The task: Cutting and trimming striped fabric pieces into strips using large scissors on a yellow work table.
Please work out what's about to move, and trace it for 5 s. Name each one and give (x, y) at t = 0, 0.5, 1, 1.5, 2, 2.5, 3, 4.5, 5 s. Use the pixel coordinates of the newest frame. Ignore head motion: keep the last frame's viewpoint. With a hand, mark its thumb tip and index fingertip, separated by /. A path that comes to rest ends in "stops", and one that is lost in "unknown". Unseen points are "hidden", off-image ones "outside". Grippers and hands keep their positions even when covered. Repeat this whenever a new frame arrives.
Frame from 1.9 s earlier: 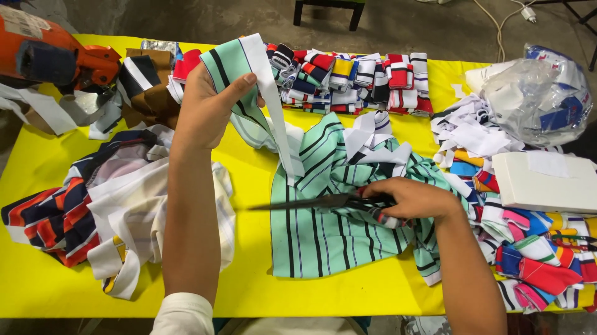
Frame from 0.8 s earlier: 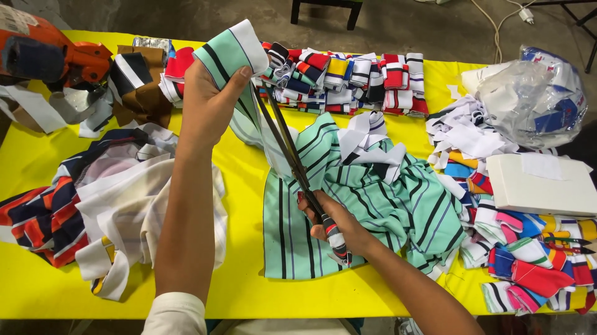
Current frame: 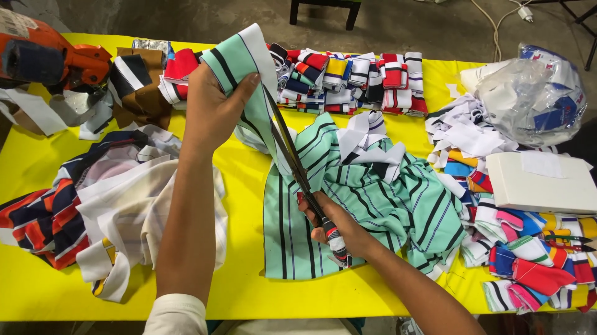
large black scissors with cloth-wrapped handles: (300, 175) (307, 175) (306, 175) (311, 171) (314, 169) (304, 163) (299, 159) (305, 161) (304, 161)
mint striped fabric strip with white edge: (252, 86) (264, 98) (266, 104) (280, 102) (285, 100) (272, 83) (263, 66) (269, 72) (269, 70)
left hand: (260, 76)/(244, 61) (279, 100)/(264, 77) (271, 75)/(268, 76) (295, 99)/(283, 84) (305, 95)/(272, 68) (274, 71)/(273, 70) (266, 75)/(268, 66) (275, 79)/(271, 68) (275, 77)/(272, 67)
right hand: (306, 227)/(300, 214) (317, 226)/(303, 209) (316, 227)/(303, 209) (318, 207)/(309, 201) (320, 188)/(311, 193) (310, 216)/(297, 195) (297, 212)/(295, 198) (303, 205)/(309, 207) (299, 203)/(310, 208)

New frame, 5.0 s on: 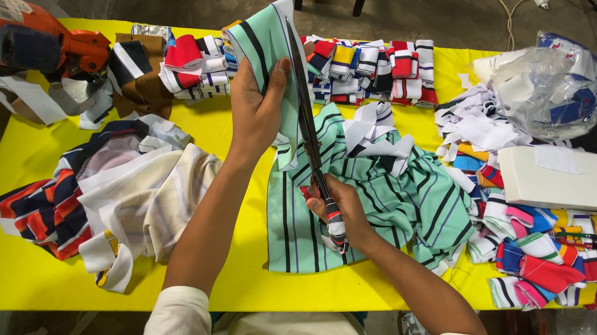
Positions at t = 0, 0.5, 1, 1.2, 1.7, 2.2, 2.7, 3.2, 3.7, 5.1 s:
large black scissors with cloth-wrapped handles: (312, 154) (312, 154) (311, 154) (311, 154) (319, 154) (321, 154) (320, 154) (318, 155) (331, 213) (322, 222)
mint striped fabric strip with white edge: (278, 58) (277, 58) (276, 58) (275, 58) (287, 64) (289, 64) (289, 65) (290, 66) (247, 77) (387, 128)
left hand: (285, 66)/(281, 55) (283, 65)/(279, 51) (284, 66)/(279, 50) (285, 66)/(279, 49) (299, 76)/(297, 59) (303, 79)/(300, 62) (301, 81)/(300, 62) (302, 82)/(303, 62) (231, 52)/(244, 37) (356, 191)/(362, 174)
right hand: (306, 196)/(318, 202) (307, 198)/(316, 203) (308, 198)/(316, 204) (307, 198)/(312, 202) (314, 204)/(318, 205) (313, 201)/(322, 205) (314, 200)/(320, 206) (309, 201)/(316, 208) (351, 254)/(365, 229) (426, 97)/(415, 95)

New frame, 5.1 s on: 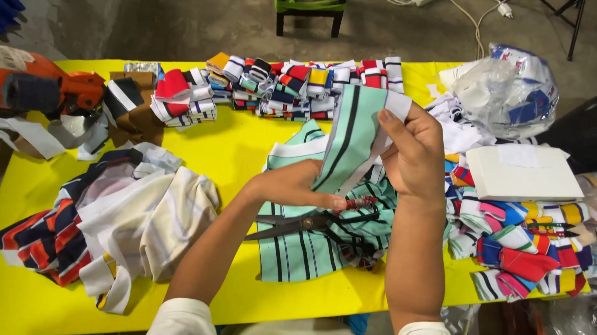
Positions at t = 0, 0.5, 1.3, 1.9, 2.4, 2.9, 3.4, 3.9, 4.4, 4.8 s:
large black scissors with cloth-wrapped handles: (312, 223) (312, 223) (312, 223) (312, 223) (312, 223) (310, 223) (312, 222) (315, 212) (350, 181) (306, 173)
mint striped fabric strip with white edge: (356, 135) (312, 157) (296, 153) (289, 153) (260, 141) (251, 133) (250, 129) (245, 129) (236, 130) (210, 116)
left hand: (335, 193)/(343, 179) (302, 131)/(316, 143) (281, 111)/(283, 110) (283, 106)/(297, 108) (250, 105)/(261, 92) (260, 124)/(256, 85) (254, 108)/(240, 75) (254, 116)/(227, 81) (220, 93)/(232, 86) (199, 102)/(202, 57)
right hand: (382, 106)/(375, 105) (329, 145)/(313, 134) (318, 197)/(298, 182) (311, 179)/(294, 183) (336, 212)/(339, 205) (363, 233)/(351, 227) (358, 233)/(328, 208) (354, 222)/(324, 202) (394, 217)/(342, 168) (348, 230)/(314, 187)

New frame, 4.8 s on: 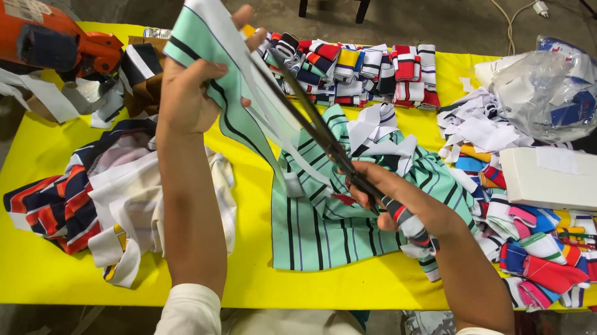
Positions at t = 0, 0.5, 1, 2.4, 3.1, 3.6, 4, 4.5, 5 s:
large black scissors with cloth-wrapped handles: (338, 154) (319, 162) (323, 159) (323, 158) (326, 154) (329, 151) (324, 151) stops
mint striped fabric strip with white edge: (235, 84) (220, 76) (247, 75) (278, 76) (293, 80) (303, 83) (294, 69) (292, 64) (288, 64)
left hand: (225, 67)/(232, 16) (223, 65)/(222, 31) (273, 83)/(258, 18) (291, 62)/(254, 43) (318, 73)/(290, 48) (302, 54)/(301, 67) (288, 57)/(276, 32) (280, 60)/(269, 34) (278, 58)/(266, 31)
right hand: (379, 219)/(338, 172) (358, 224)/(321, 178) (359, 222)/(318, 176) (332, 223)/(315, 174) (343, 219)/(314, 171) (334, 215)/(317, 170) (333, 217)/(314, 173) stops

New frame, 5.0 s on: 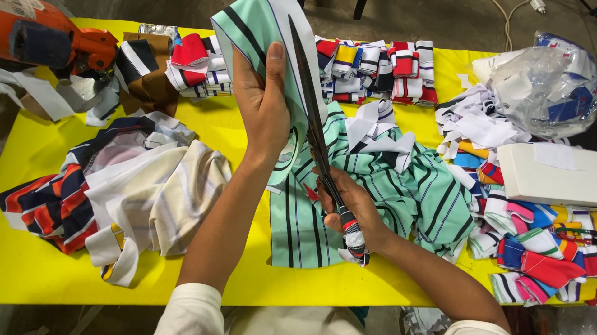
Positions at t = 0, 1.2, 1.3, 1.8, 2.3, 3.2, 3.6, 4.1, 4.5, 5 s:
large black scissors with cloth-wrapped handles: (318, 151) (319, 153) (322, 151) (322, 152) (321, 150) (326, 149) stops
mint striped fabric strip with white edge: (285, 61) (286, 61) (291, 62) (291, 63) (290, 63) (299, 64) (298, 63) (300, 64) (305, 62) (306, 63)
left hand: (274, 55)/(261, 27) (279, 58)/(259, 28) (284, 57)/(269, 30) (283, 58)/(268, 30) (280, 60)/(257, 27) (295, 63)/(281, 34) (293, 63)/(283, 36) (297, 64)/(282, 31) (309, 68)/(305, 50) (310, 69)/(303, 43)
right hand: (328, 218)/(313, 173) (324, 216)/(315, 175) (326, 215)/(315, 174) (322, 212)/(317, 174) (319, 208)/(319, 174) (324, 209)/(321, 176) (321, 202)/(319, 175) (323, 207)/(321, 175) (325, 206)/(323, 173) (324, 202)/(323, 176)

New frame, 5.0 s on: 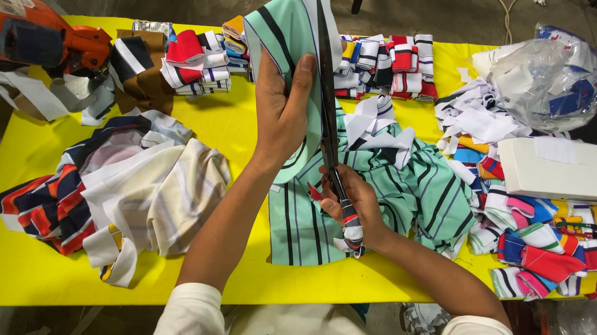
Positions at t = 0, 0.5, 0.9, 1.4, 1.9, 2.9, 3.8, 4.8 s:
large black scissors with cloth-wrapped handles: (329, 144) (333, 143) (335, 142) (333, 143) (332, 143) (333, 201) (337, 207) (337, 207)
mint striped fabric strip with white edge: (303, 58) (305, 58) (308, 58) (308, 59) (310, 60) (247, 37) (324, 116) (339, 120)
left hand: (307, 64)/(300, 38) (312, 65)/(306, 37) (318, 66)/(315, 53) (318, 64)/(315, 47) (318, 67)/(319, 53) (244, 32)/(243, 10) (348, 121)/(352, 64) (357, 117)/(354, 116)
right hand: (323, 199)/(322, 173) (327, 201)/(323, 170) (326, 197)/(325, 169) (325, 197)/(324, 171) (323, 196)/(321, 176) (376, 238)/(356, 195) (361, 98)/(356, 92) (386, 77)/(377, 69)

